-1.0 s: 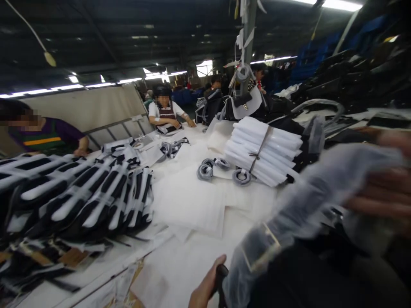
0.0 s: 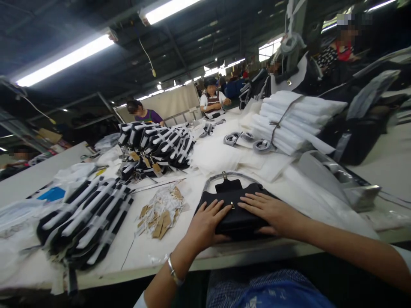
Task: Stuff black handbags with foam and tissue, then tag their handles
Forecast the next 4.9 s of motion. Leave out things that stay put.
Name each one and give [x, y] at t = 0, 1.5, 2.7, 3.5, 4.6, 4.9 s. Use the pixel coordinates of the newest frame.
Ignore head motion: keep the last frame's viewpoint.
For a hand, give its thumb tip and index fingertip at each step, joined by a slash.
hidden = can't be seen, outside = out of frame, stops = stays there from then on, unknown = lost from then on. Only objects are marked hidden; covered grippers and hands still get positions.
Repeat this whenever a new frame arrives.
black handbag: [234, 212] [238, 218] [240, 211] [242, 214] stops
white tissue sheet: hidden [214, 157] [238, 202] [239, 208] stops
left hand: [228, 238]/[232, 206] [249, 233]/[247, 223] unknown
right hand: [258, 227]/[239, 206] [201, 180]/[202, 176] [252, 224]/[239, 215] [243, 230]/[227, 225] [246, 209]/[237, 208] [249, 212]/[239, 212]

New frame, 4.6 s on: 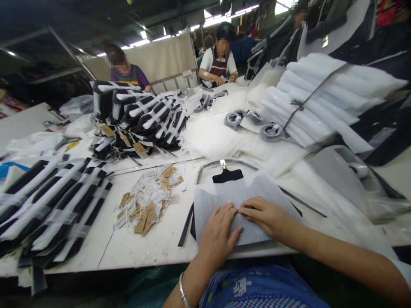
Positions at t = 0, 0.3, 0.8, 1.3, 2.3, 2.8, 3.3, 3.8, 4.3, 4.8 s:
black handbag: [239, 212] [239, 212] [239, 212] [239, 212] [236, 203] [235, 199] [238, 207] [243, 211] [239, 216] [241, 217]
white tissue sheet: [241, 210] [242, 210] [242, 210] [240, 208] [234, 202] [236, 200] [239, 213] [248, 216] [244, 223] [243, 222]
left hand: [239, 228]/[237, 210] [239, 227]/[237, 213] [241, 231]/[238, 212] [234, 233]/[233, 212] [220, 190]/[220, 188] [222, 190]/[228, 191] [237, 230]/[237, 201] [238, 232]/[238, 204] [239, 233]/[234, 208] [238, 243]/[251, 234]
right hand: [249, 216]/[237, 213] [251, 218]/[239, 217] [257, 219]/[236, 213] [254, 220]/[242, 210] [245, 186]/[236, 182] [246, 191]/[240, 189] [248, 209]/[240, 190] [223, 169]/[219, 166] [243, 219]/[234, 216] [242, 221]/[234, 217]

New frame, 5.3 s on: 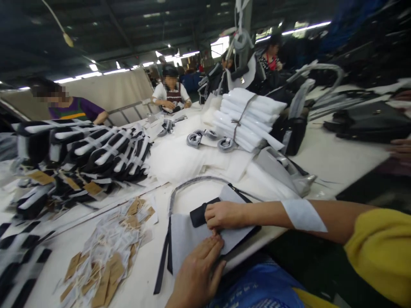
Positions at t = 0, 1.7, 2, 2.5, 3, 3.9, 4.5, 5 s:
white tissue sheet: [205, 235] [214, 227] [212, 228] [214, 233] [213, 230] hidden hidden [216, 228]
long white foam stick: hidden [262, 128] [283, 169] [234, 253] [226, 258] hidden hidden hidden
rectangular white foam pad: hidden hidden hidden hidden hidden [210, 142] [207, 136] [207, 160]
left hand: [222, 264]/[225, 242] [211, 252]/[222, 240] [208, 257]/[224, 235] [221, 257]/[227, 234] [214, 253]/[227, 236] unknown
right hand: [213, 232]/[214, 231] [274, 136]/[279, 137] [314, 174]/[308, 166] [262, 240]/[248, 238] [261, 245]/[243, 241] [217, 151]/[215, 147] [207, 135]/[207, 135] [213, 167]/[208, 160]

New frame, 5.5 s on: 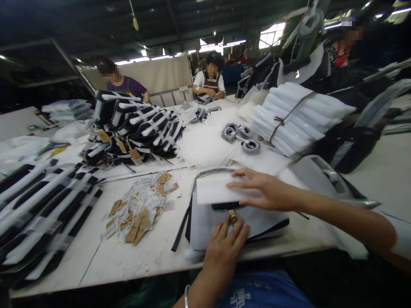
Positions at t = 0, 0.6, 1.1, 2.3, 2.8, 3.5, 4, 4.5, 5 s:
black handbag: [234, 218] [232, 220] [232, 220] [232, 221] [233, 221] [227, 214] [227, 206] [225, 206] [218, 194]
white tissue sheet: [236, 221] [232, 222] [230, 222] [232, 221] [231, 221] [219, 213] [213, 204] [209, 204] [203, 194]
long white foam stick: [196, 254] [196, 257] [196, 255] [243, 249] [248, 247] [253, 224] [247, 213] [241, 210] [224, 197]
rectangular white foam pad: [225, 189] [232, 220] [229, 220] [240, 219] [237, 220] [225, 213] [220, 204] [218, 201] [210, 190]
translucent plastic strip: hidden hidden hidden hidden hidden hidden [319, 203] [281, 239] [257, 236]
left hand: [236, 239]/[248, 228] [240, 242]/[247, 230] [237, 241]/[245, 231] [229, 236]/[245, 220] [232, 238]/[246, 222] [225, 228]/[241, 214] [220, 220]/[231, 204] [217, 218]/[226, 201] [211, 210]/[208, 190]
right hand: [243, 200]/[229, 185] [249, 229]/[232, 222] [247, 231]/[229, 224] [267, 234]/[266, 239] [279, 246]/[280, 251] [288, 231]/[281, 228] [335, 208]/[326, 209] [281, 221]/[279, 206] [246, 233]/[234, 211]

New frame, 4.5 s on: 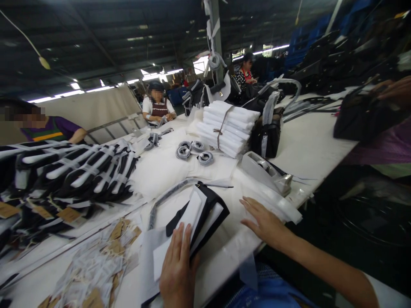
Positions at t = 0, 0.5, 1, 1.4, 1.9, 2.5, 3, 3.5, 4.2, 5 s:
black handbag: [189, 233] [178, 225] [181, 225] [175, 218] [171, 217] [175, 220] [188, 230] [198, 239] [197, 240] [193, 241]
white tissue sheet: [172, 240] [160, 233] [161, 233] [155, 219] [150, 219] [155, 226] [174, 236] [197, 242] [195, 243] [192, 243]
long white foam stick: [205, 229] [185, 224] [190, 222] [176, 223] [172, 224] [179, 223] [204, 228] outside outside outside
rectangular white foam pad: [182, 231] [168, 224] [170, 222] [168, 220] [165, 218] [161, 216] [181, 229] [201, 238] [198, 240] [196, 242]
translucent plastic strip: [247, 240] [227, 249] [228, 243] [221, 234] [220, 239] [223, 239] [227, 253] [236, 260] [237, 256] [215, 223]
left hand: [186, 251]/[187, 229] [176, 245]/[163, 227] [178, 245]/[168, 227] [170, 244]/[150, 229] [168, 243]/[146, 231] [172, 245]/[155, 228] [184, 251]/[190, 227] [208, 253]/[214, 238] [207, 257]/[212, 242] [201, 257]/[208, 241]
right hand: [242, 222]/[238, 207] [218, 251]/[202, 232] [209, 217]/[202, 203] [199, 199]/[192, 194] [195, 208]/[190, 193] [206, 219]/[199, 206] [222, 248]/[215, 249] [199, 196]/[198, 195] [197, 194]/[198, 190] [218, 219]/[210, 223]

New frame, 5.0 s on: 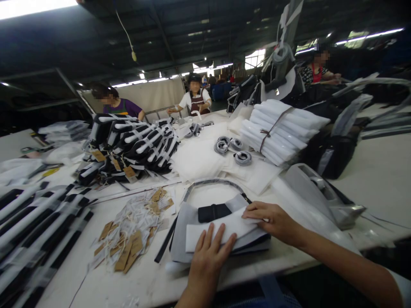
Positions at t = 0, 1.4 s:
translucent plastic strip: [247, 222] [255, 246]
left hand: [224, 247]/[236, 236] [245, 253]/[250, 237]
right hand: [252, 220]/[242, 220] [263, 257]/[255, 255]

